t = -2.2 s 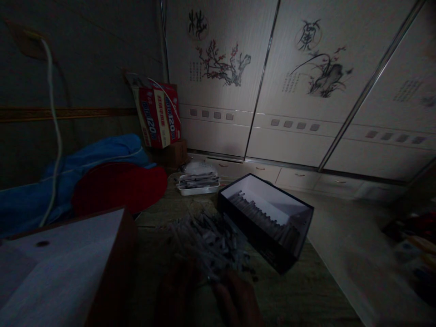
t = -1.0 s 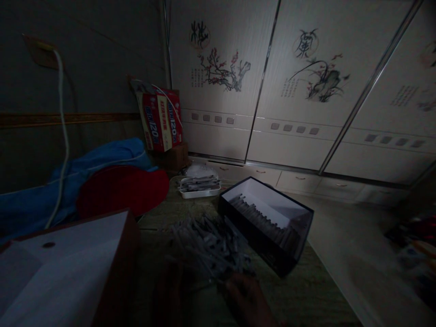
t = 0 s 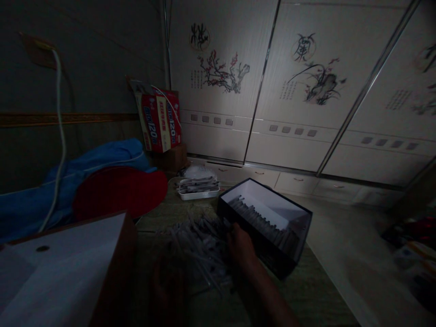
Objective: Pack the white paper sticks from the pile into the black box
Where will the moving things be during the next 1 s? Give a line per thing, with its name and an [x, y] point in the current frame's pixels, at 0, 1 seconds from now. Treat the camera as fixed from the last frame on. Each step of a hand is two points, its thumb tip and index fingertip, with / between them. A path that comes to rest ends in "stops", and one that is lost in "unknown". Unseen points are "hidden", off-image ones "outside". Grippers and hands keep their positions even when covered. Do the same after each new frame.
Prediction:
left hand: [177, 264]/[164, 251] [184, 267]/[178, 256]

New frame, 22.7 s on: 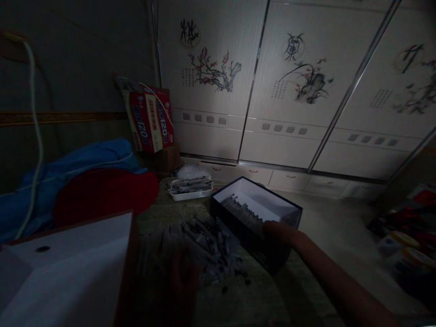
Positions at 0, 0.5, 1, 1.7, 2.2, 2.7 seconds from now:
white paper stick: hidden hidden hidden hidden [226, 281] [232, 297]
left hand: [195, 262]/[188, 248] [191, 282]/[188, 266] [192, 276]/[190, 266] [210, 291]/[215, 282] [208, 293]/[213, 278] [216, 302]/[220, 293]

